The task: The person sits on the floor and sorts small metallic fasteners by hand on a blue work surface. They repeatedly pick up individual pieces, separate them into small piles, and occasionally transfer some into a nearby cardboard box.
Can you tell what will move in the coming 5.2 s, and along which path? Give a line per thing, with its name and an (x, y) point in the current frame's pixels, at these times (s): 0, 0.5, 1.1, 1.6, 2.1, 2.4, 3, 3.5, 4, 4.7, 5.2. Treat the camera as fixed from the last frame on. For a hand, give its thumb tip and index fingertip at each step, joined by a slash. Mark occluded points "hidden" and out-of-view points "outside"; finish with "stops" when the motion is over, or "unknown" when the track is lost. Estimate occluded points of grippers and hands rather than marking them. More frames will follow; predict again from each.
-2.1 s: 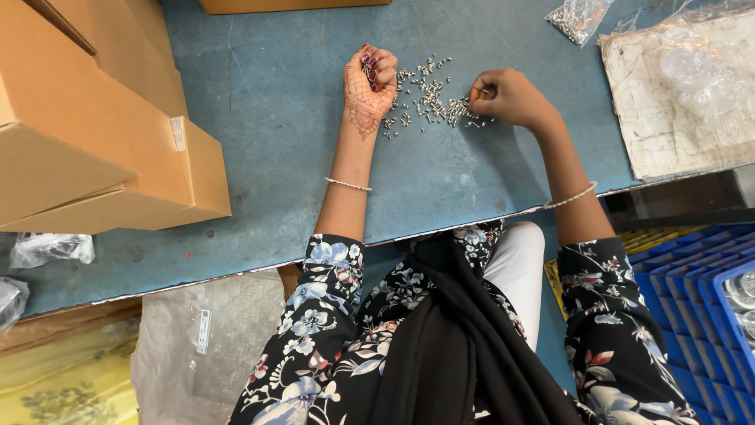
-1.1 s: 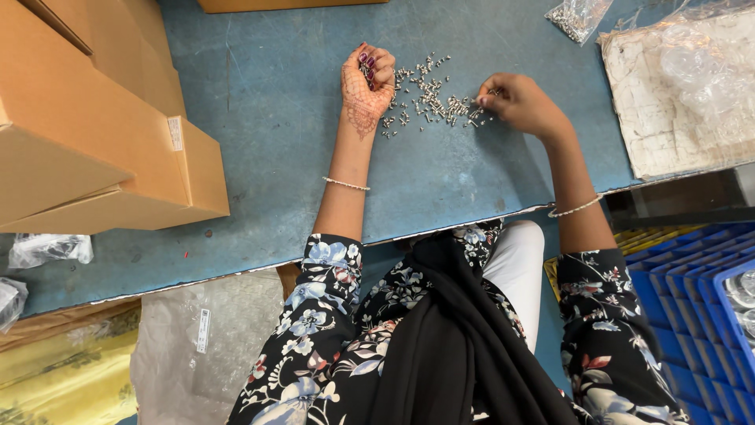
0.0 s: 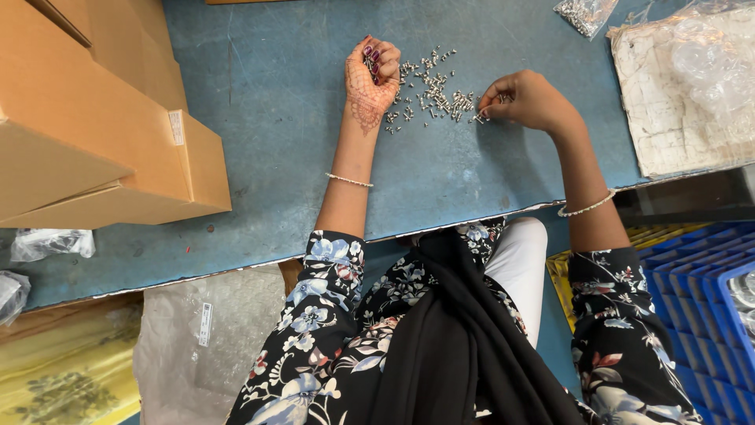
handful of small metal screws: (372, 61) (374, 61) (388, 63) (404, 62) (379, 63) (375, 58) (367, 56) (357, 60) stops
left hand: (371, 35)/(367, 53) (373, 33)/(368, 51) (390, 29)/(390, 41) (403, 36)/(416, 35) (382, 38)/(377, 52) (374, 34)/(370, 51) (363, 35)/(369, 37) (349, 41)/(352, 44) stops
right hand: (486, 114)/(482, 108) (479, 114)/(481, 109) (474, 93)/(477, 89) (417, 49)/(407, 43) (466, 129)/(474, 123) (476, 111)/(474, 107) (443, 97)/(448, 94) (450, 93)/(451, 92) (451, 77)/(445, 73) (444, 89)/(446, 85) (456, 56)/(446, 59)

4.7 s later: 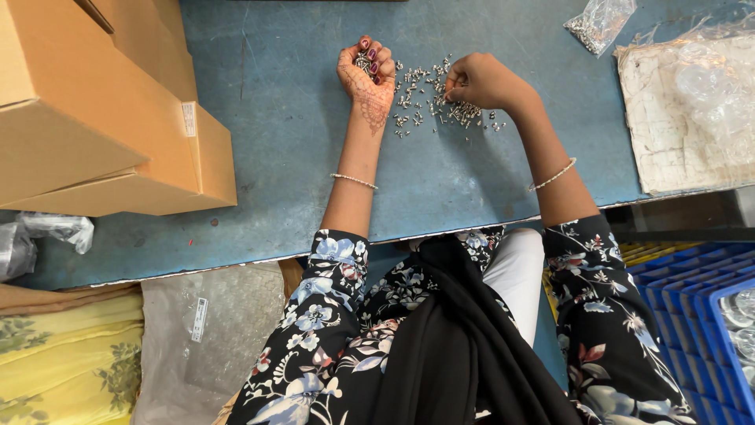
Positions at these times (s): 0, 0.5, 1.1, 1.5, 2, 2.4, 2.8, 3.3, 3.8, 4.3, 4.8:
right hand: (450, 97)/(452, 93) (463, 65)/(454, 67) (457, 89)/(453, 86) (456, 95)/(456, 94) (459, 96)/(457, 94) (448, 88)/(450, 88) (416, 62)/(415, 64) (417, 76)/(416, 69) (429, 49)/(425, 49) (419, 71)/(422, 65) (422, 57)/(422, 59)

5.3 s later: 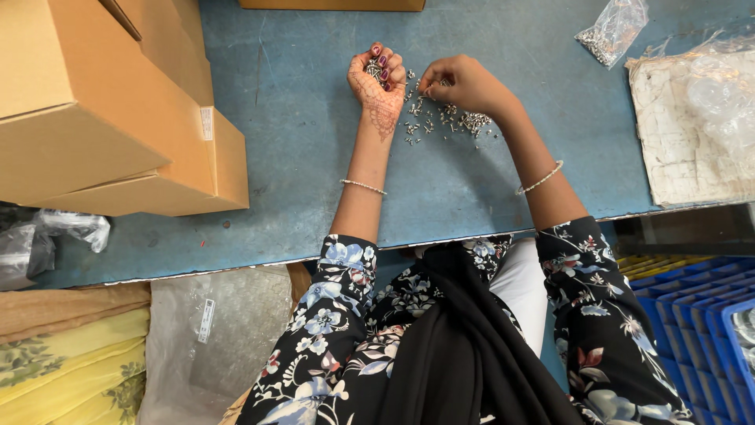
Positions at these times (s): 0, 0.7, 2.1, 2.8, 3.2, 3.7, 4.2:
handful of small metal screws: (376, 70) (395, 70) (377, 74) stops
left hand: (372, 49)/(374, 52) (389, 42)/(394, 52) (372, 49)/(370, 70) (373, 50)/(373, 70) stops
right hand: (431, 95)/(426, 91) (420, 55)/(416, 48) (432, 124)/(436, 123) (463, 124)/(466, 117) (460, 120)/(464, 117) (469, 118)/(466, 117) (457, 124)/(458, 121)

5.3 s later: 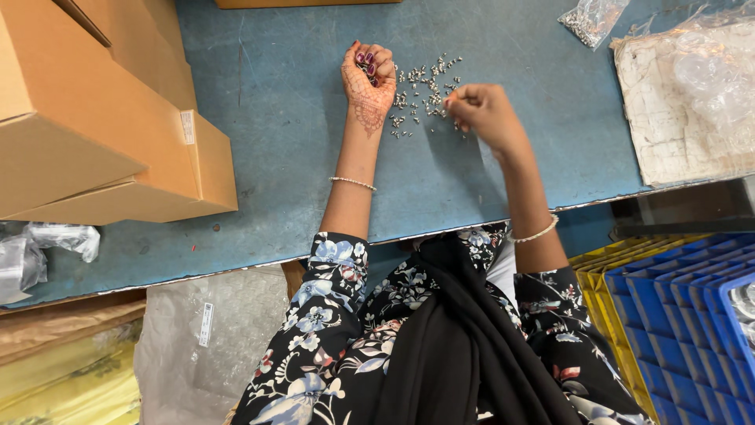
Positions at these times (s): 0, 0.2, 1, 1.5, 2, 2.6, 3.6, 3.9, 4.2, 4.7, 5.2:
right hand: (446, 104)/(445, 109) (479, 88)/(476, 85) (475, 109)/(476, 103) (487, 85)/(489, 82) (489, 72)/(486, 73) (481, 101)/(483, 97) (463, 99)/(462, 93) (460, 99)/(458, 96) (457, 93)/(460, 90) (460, 111)/(459, 106) (458, 110)/(459, 108)

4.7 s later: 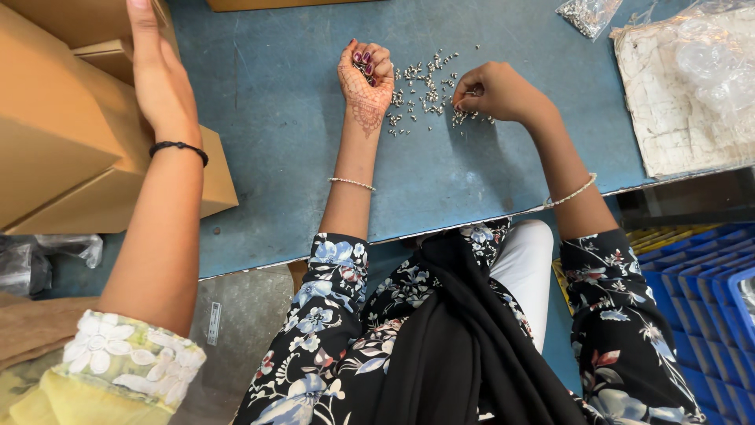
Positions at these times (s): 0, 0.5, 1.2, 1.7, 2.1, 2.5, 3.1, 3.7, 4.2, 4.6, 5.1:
right hand: (460, 107)/(459, 102) (459, 106)/(460, 104) (481, 94)/(475, 96) (471, 100)/(470, 101) (468, 111)/(465, 110) (461, 114)/(464, 111) (496, 93)/(492, 93) (482, 113)/(478, 104) (490, 98)/(486, 95) (518, 77)/(508, 74) (482, 99)/(481, 92)

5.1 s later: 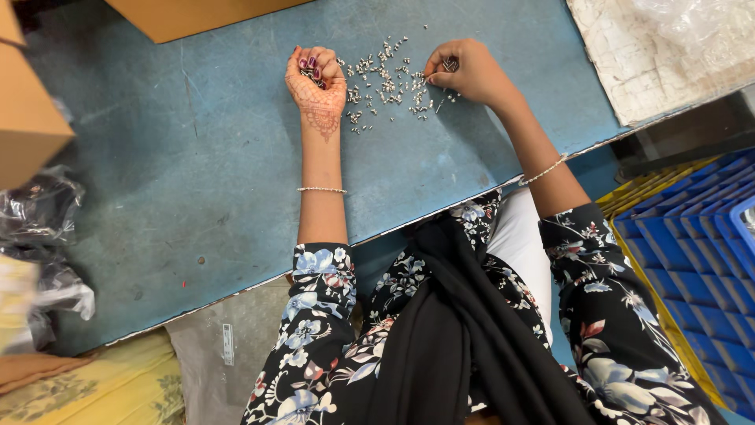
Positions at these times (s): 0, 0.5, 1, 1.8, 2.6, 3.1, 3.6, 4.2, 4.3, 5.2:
handful of small metal screws: (311, 72) (311, 70) (306, 71) (305, 69) (337, 61) (384, 56) (441, 64) (500, 73) (524, 52) hidden
left hand: (298, 45)/(302, 65) (298, 44)/(302, 65) (293, 45)/(297, 66) (289, 44)/(294, 61) (324, 34)/(337, 25) (375, 26)/(389, 10) (486, 38)/(452, 18) (354, 20)/outside (311, 41)/(272, 2) (237, 212)/(236, 192)
right hand: (432, 81)/(429, 75) (439, 68)/(436, 70) (442, 108)/(439, 100) (438, 108)/(440, 101) (339, 45)/(329, 44) (428, 26)/(404, 13) (469, 47)/(446, 32) (514, 42)/(505, 55) (545, 6)/(535, 32) outside

